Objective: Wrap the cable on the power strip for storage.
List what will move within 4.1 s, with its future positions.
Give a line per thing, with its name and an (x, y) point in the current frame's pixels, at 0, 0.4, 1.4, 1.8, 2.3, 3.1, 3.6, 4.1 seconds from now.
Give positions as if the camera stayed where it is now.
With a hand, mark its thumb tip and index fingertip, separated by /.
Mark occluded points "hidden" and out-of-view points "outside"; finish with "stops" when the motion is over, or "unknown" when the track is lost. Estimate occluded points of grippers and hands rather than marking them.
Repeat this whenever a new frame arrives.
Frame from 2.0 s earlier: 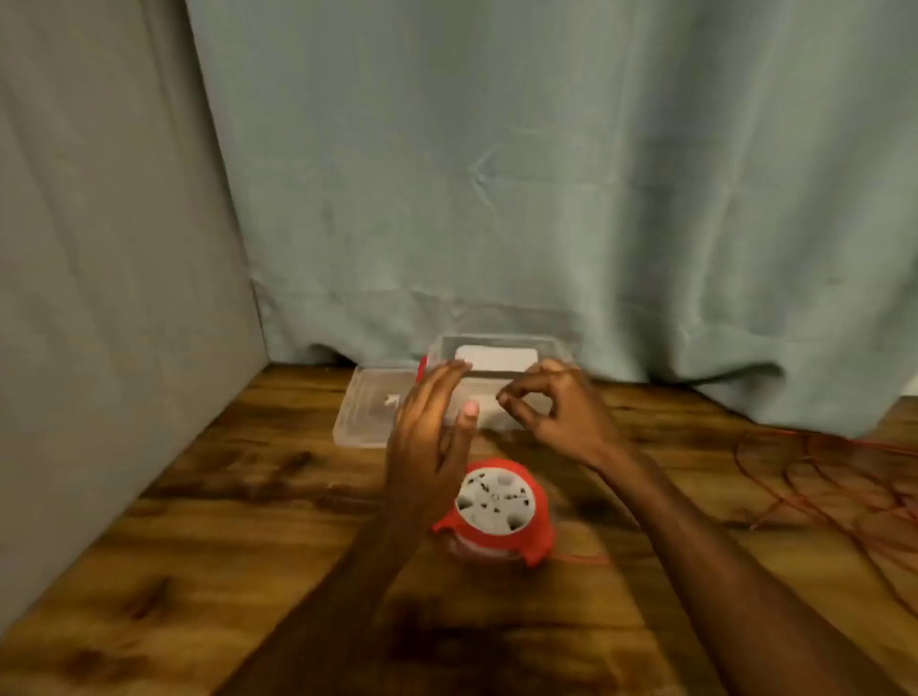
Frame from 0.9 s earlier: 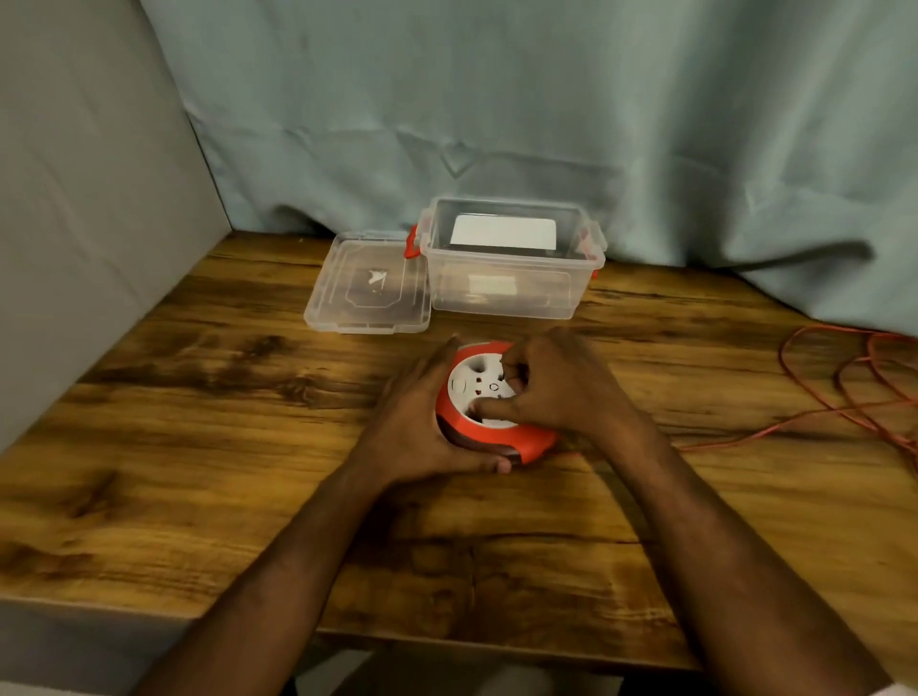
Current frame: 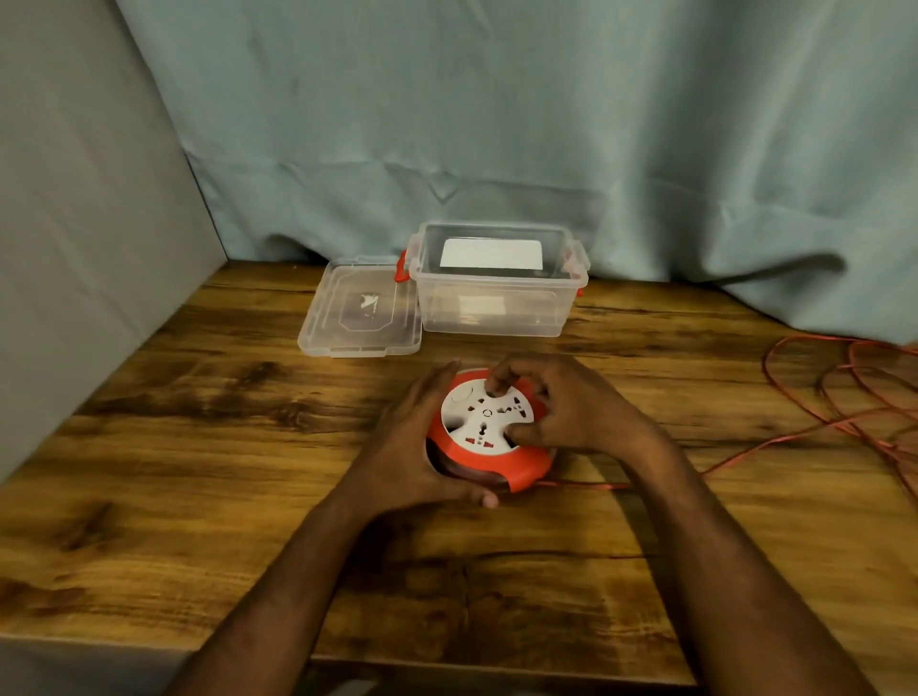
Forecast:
left hand: (498, 504)/(461, 359) (502, 493)/(467, 362) (501, 491)/(459, 361) (502, 489)/(459, 359) (503, 504)/(472, 365) (501, 508)/(473, 371) (503, 502)/(469, 368) (502, 509)/(478, 373)
right hand: (505, 434)/(489, 387) (471, 432)/(524, 411) (511, 431)/(495, 365) (478, 429)/(522, 413) (512, 424)/(495, 395) (506, 449)/(505, 377) (484, 422)/(504, 416) (527, 438)/(493, 373)

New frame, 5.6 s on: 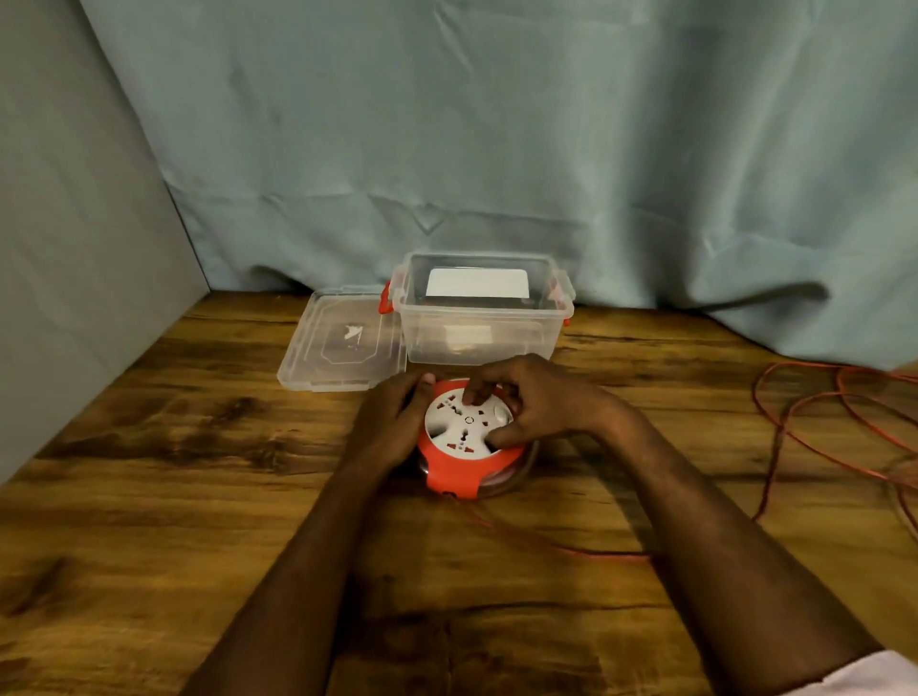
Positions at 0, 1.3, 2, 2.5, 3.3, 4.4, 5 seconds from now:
right hand: (487, 439)/(466, 399) (487, 421)/(469, 392) (484, 422)/(467, 399) (473, 437)/(496, 409) (501, 421)/(466, 397) (470, 441)/(482, 409) (476, 420)/(476, 406)

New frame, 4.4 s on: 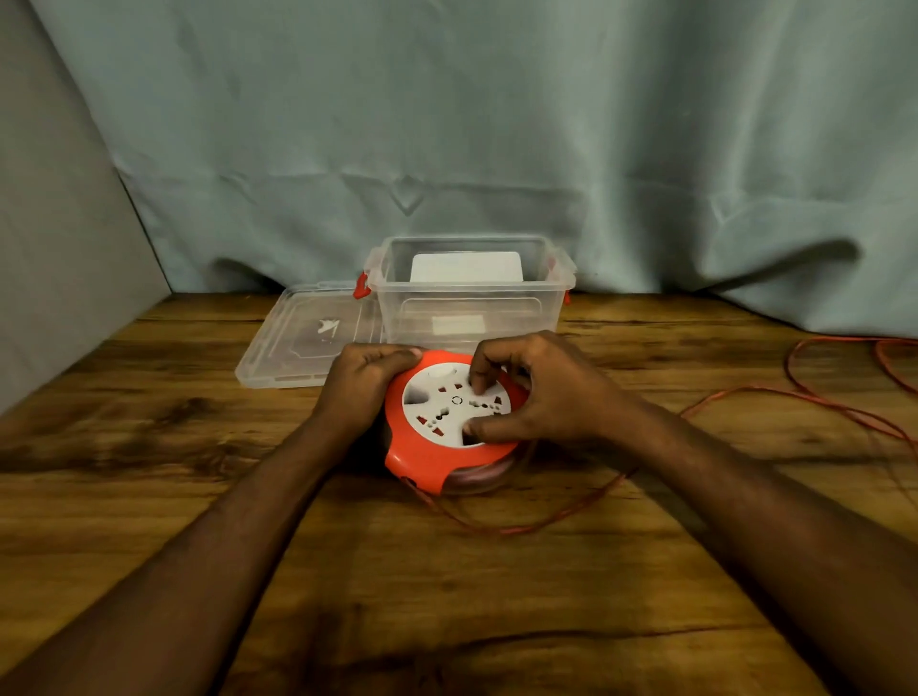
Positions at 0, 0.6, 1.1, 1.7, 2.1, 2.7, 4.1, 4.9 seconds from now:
red and white extension cord reel: (456, 418) (456, 419) (469, 429) (463, 427) (465, 427) (465, 430) (464, 441) (463, 432)
left hand: (411, 351)/(427, 361) (413, 348)/(435, 357) (424, 358)/(444, 370) (418, 355)/(437, 368) (419, 356)/(444, 371) (421, 356)/(444, 369) (431, 358)/(447, 387) (420, 358)/(439, 382)
right hand: (462, 430)/(476, 392) (468, 403)/(468, 385) (494, 437)/(454, 343) (436, 428)/(499, 423) (493, 421)/(436, 369) (474, 447)/(448, 354) (484, 456)/(428, 348) (435, 447)/(492, 418)

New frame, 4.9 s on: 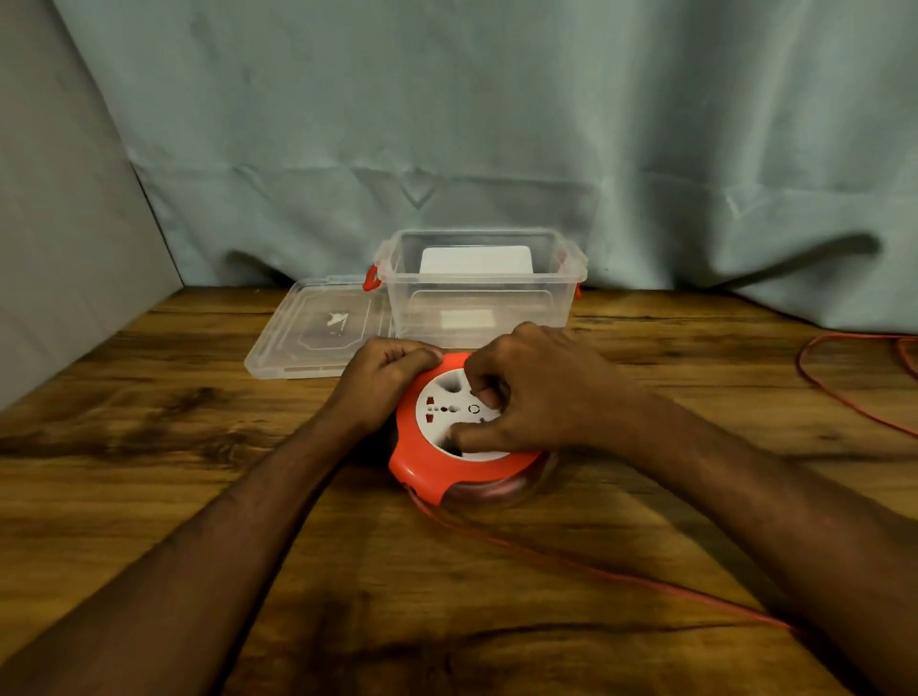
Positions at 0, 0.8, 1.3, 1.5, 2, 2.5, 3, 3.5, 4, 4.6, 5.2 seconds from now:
left hand: (429, 349)/(447, 373) (434, 348)/(453, 373) (438, 351)/(457, 372) (435, 348)/(455, 372) (438, 353)/(457, 375) (442, 354)/(461, 379) (444, 355)/(455, 380) (439, 355)/(459, 359) (428, 349)/(455, 341) stops
right hand: (444, 437)/(501, 408) (506, 420)/(444, 317) (495, 447)/(455, 335) (478, 451)/(457, 353) (458, 417)/(446, 359) (501, 442)/(440, 337) (478, 458)/(517, 410) (455, 456)/(528, 415) (445, 422)/(521, 406) (508, 427)/(464, 348) (455, 429)/(519, 400)

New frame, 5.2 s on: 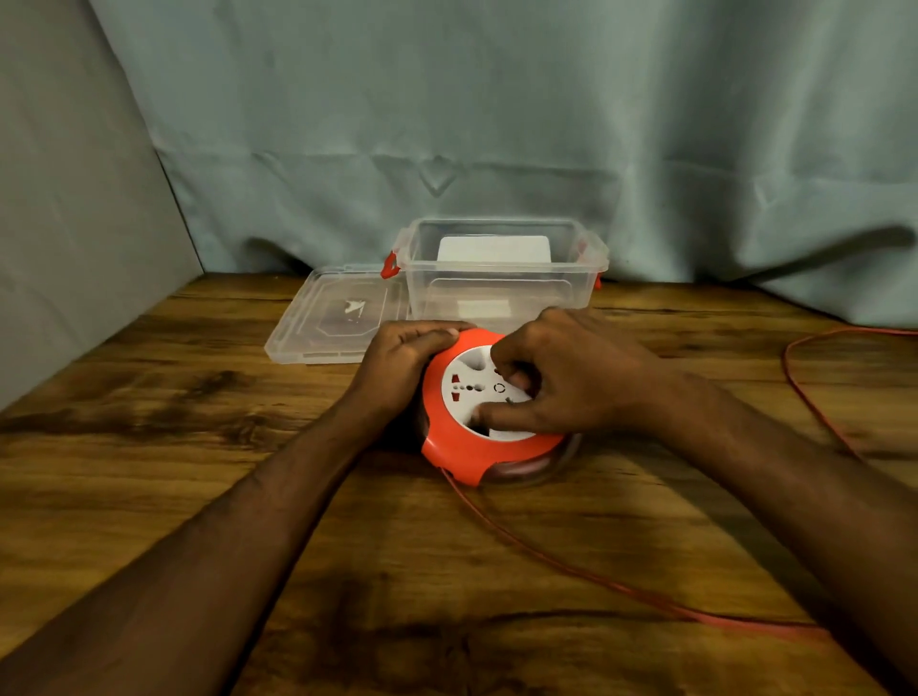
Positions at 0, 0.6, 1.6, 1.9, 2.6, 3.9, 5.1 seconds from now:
left hand: (444, 333)/(467, 326) (452, 336)/(485, 346) (457, 330)/(478, 360) (456, 337)/(486, 342) (451, 335)/(483, 342) (453, 336)/(486, 336) (458, 331)/(476, 363)
right hand: (474, 416)/(538, 389) (531, 413)/(471, 346) (539, 399)/(447, 340) (527, 424)/(452, 307) (487, 406)/(487, 365) (516, 435)/(500, 372) (525, 399)/(460, 340)

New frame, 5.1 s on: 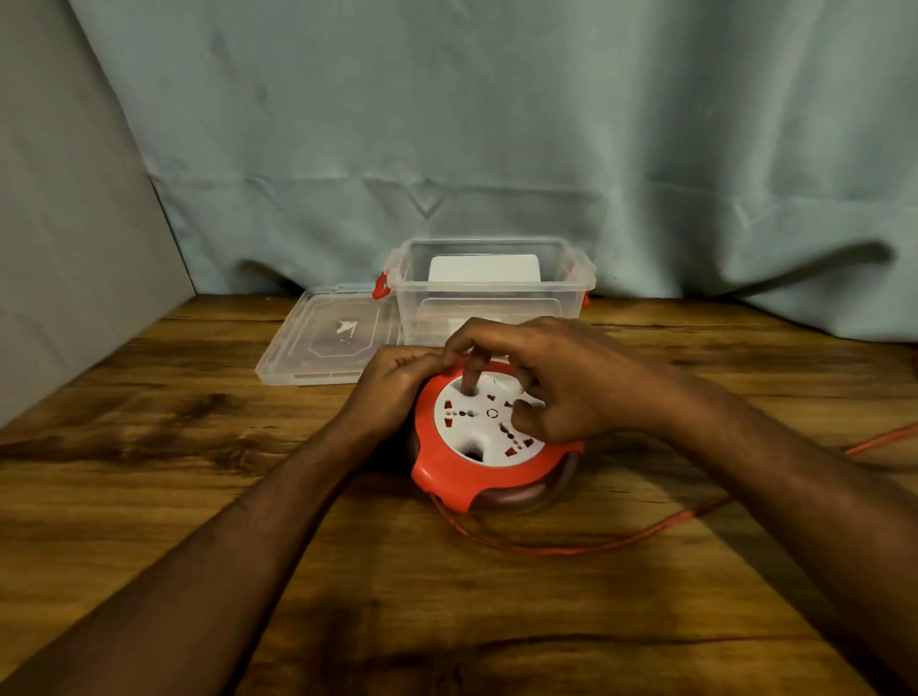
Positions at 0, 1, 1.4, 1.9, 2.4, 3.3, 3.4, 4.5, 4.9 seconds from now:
left hand: (448, 351)/(466, 383) (444, 352)/(469, 370) (444, 354)/(476, 359) (439, 356)/(467, 372) (441, 356)/(467, 360) (440, 348)/(453, 371) stops
right hand: (515, 418)/(449, 361) (499, 460)/(468, 373) (463, 452)/(500, 407) (522, 415)/(447, 364) (510, 440)/(448, 342) (504, 447)/(472, 353) (504, 444)/(483, 354) (516, 447)/(472, 348) (488, 442)/(486, 365)

